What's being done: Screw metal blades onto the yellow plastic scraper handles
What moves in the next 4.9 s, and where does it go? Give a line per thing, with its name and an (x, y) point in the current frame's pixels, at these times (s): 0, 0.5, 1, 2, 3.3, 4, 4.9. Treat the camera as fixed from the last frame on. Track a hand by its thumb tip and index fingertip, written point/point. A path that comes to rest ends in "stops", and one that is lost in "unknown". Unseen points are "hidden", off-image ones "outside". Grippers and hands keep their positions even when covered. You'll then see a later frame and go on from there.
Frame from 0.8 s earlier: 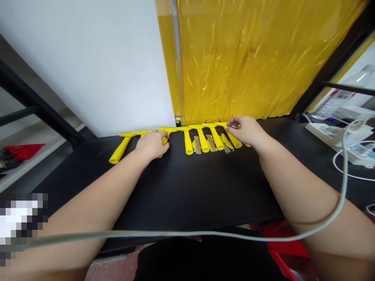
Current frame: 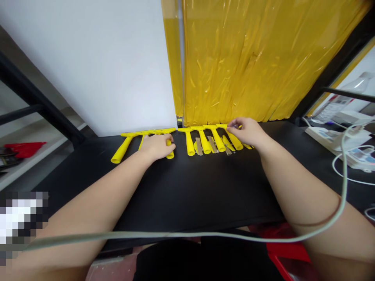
yellow plastic scraper with metal blade: (168, 139) (165, 134) (156, 100) (198, 176) stops
small red-handled screwdriver: (237, 126) (252, 121) (251, 117) (208, 148) (207, 147) (206, 151) (204, 151)
left hand: (174, 145)/(172, 143) (170, 139)/(169, 137) (159, 117)/(156, 106) (193, 181)/(200, 177) (194, 182)/(201, 180) stops
right hand: (228, 130)/(228, 130) (250, 105)/(247, 110) (254, 100)/(246, 107) (204, 140)/(206, 144) (201, 147)/(206, 144) (199, 150)/(209, 146) (202, 145)/(203, 140)

